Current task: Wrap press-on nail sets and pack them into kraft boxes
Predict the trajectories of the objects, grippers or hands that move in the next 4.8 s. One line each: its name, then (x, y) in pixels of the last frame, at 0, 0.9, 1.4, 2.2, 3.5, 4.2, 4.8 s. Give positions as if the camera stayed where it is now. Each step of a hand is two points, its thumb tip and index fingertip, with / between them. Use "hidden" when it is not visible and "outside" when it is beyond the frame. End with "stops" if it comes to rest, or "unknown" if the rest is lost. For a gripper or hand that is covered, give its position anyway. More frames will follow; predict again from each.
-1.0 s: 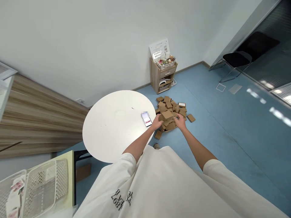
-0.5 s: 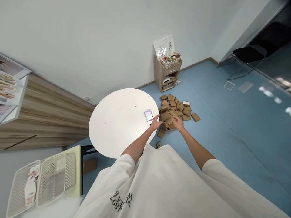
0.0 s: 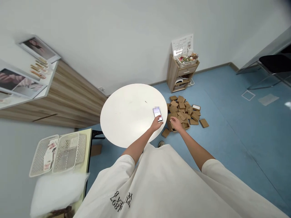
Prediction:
clear hinged plastic case: hidden hidden hidden hidden (58, 154) (59, 143) (109, 128)
left hand: (162, 122)/(160, 115) (118, 139)/(116, 132) (94, 149)/(92, 144) (71, 159)/(69, 153) (55, 163)/(57, 156) (55, 147)/(58, 143) (107, 131)/(108, 127)
right hand: (171, 120)/(170, 117) (126, 132)/(126, 129) (100, 143)/(101, 140) (79, 147)/(79, 146) (63, 152)/(65, 150) (62, 141)/(64, 140) (112, 127)/(111, 126)

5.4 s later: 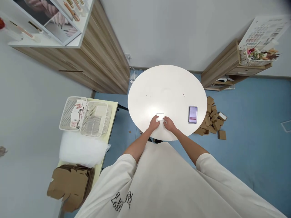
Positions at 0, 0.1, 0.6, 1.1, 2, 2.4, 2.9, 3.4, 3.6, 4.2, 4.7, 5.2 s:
left hand: (157, 123)/(159, 118) (157, 123)/(158, 119) (158, 124)/(159, 119) (158, 122)/(158, 117) (158, 116)/(158, 115) (158, 115)/(158, 114) (158, 116)/(157, 114) (158, 118)/(157, 115) (157, 120)/(156, 116) (158, 124)/(157, 119) (156, 123)/(156, 118) (142, 121)/(144, 117)
right hand: (165, 122)/(163, 118) (165, 121)/(163, 117) (166, 121)/(162, 117) (165, 124)/(164, 118) (165, 116)/(163, 118) (165, 118)/(162, 116) (165, 119)/(163, 117) (165, 119)/(163, 118) (165, 117)/(163, 114) (165, 123)/(163, 120) (167, 121)/(166, 118) (158, 117)/(156, 114)

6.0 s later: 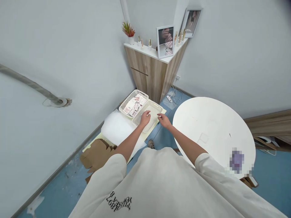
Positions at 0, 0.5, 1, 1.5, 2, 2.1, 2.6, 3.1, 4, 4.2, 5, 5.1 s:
card of pink press-on nails: hidden hidden hidden (139, 98) (170, 111) (179, 119) (206, 140) (208, 147) (204, 144) (204, 145) (205, 141) (206, 141)
left hand: (149, 115)/(151, 111) (138, 103)/(136, 100) (139, 101)/(136, 98) (141, 101)/(139, 96) (169, 115)/(171, 109) (176, 122)/(180, 115) (202, 141)/(207, 135) (202, 141)/(203, 136) (199, 141)/(199, 137) (202, 139)/(201, 134) (202, 138)/(205, 135) (201, 139)/(203, 136)
right hand: (159, 117)/(157, 115) (149, 109)/(147, 108) (150, 106)/(148, 105) (153, 107)/(151, 106) (175, 116)/(175, 112) (183, 120)/(183, 117) (209, 140)/(208, 138) (210, 149)/(211, 149) (210, 148)/(208, 145) (212, 144)/(210, 140) (218, 140)/(212, 139) (218, 141)/(212, 140)

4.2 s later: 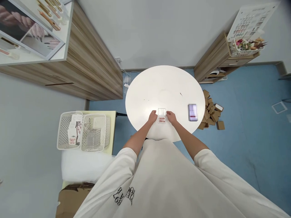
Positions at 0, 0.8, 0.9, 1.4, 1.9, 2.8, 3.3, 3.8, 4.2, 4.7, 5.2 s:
clear hinged plastic case: (162, 116) (160, 116) (160, 116) (159, 116) (159, 117) (148, 115) (142, 114) stops
card of pink press-on nails: (162, 120) (160, 118) (160, 118) (160, 117) (159, 117) (147, 115) (142, 114) stops
left hand: (157, 116)/(156, 111) (156, 117)/(157, 112) (155, 119)/(157, 114) (155, 126)/(158, 120) (154, 131)/(159, 124) (144, 128)/(147, 122) (139, 128)/(142, 121) (138, 134)/(142, 126) (145, 147)/(147, 138) (141, 166)/(142, 155) (114, 174)/(114, 165)
right hand: (167, 115)/(166, 112) (167, 111)/(164, 111) (166, 113)/(164, 113) (163, 125)/(162, 119) (164, 128)/(161, 120) (152, 126)/(149, 118) (147, 126)/(145, 116) (150, 133)/(150, 124) (158, 142)/(157, 134) (153, 156)/(151, 148) (128, 165)/(126, 158)

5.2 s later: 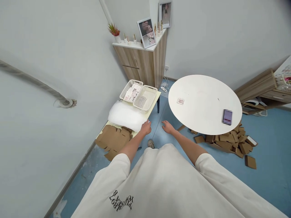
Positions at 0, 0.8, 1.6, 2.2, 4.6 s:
sheet of bubble wrap: (127, 116) (127, 116) (126, 116) (125, 115) (189, 103)
left hand: (150, 128)/(151, 122) (138, 125)/(140, 119) (138, 125)/(141, 120) (138, 124)/(140, 120) (189, 106)/(188, 100)
right hand: (163, 126)/(162, 122) (146, 123)/(146, 120) (146, 120)/(146, 118) (144, 119)/(143, 118) (208, 107)/(209, 105)

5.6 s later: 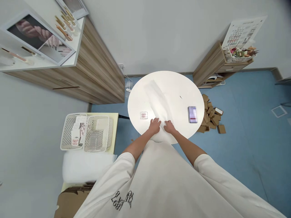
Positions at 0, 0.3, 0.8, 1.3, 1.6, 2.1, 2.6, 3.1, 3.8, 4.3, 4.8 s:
clear hinged plastic case: (144, 115) (144, 115) (144, 115) (145, 115) (152, 112) (161, 116) (160, 116) (160, 117) (160, 115) (161, 114) (161, 124)
card of pink press-on nails: (144, 115) (144, 115) (144, 115) (145, 115) (152, 112) (161, 116) (161, 116) (160, 117) hidden hidden hidden
sheet of bubble wrap: (158, 106) (157, 108) (158, 107) (158, 107) (158, 107) (158, 107) (158, 107) (159, 108) (158, 106) (158, 104) (158, 112)
left hand: (158, 127)/(161, 123) (154, 128)/(157, 124) (145, 121)/(148, 115) (141, 119)/(144, 115) (149, 117)/(150, 112) (159, 120)/(161, 115) (159, 120)/(160, 115) (154, 116)/(153, 115) (157, 122)/(161, 119) (157, 120)/(161, 115) (159, 129)/(160, 124)
right hand: (165, 126)/(164, 123) (164, 127)/(162, 123) (164, 128)/(162, 124) (163, 129)/(162, 124) (165, 129)/(163, 126) (167, 129)/(165, 127) (166, 128)/(164, 127) (165, 120)/(165, 120) (165, 113)/(164, 114) (166, 113)/(163, 112) (164, 127)/(162, 124)

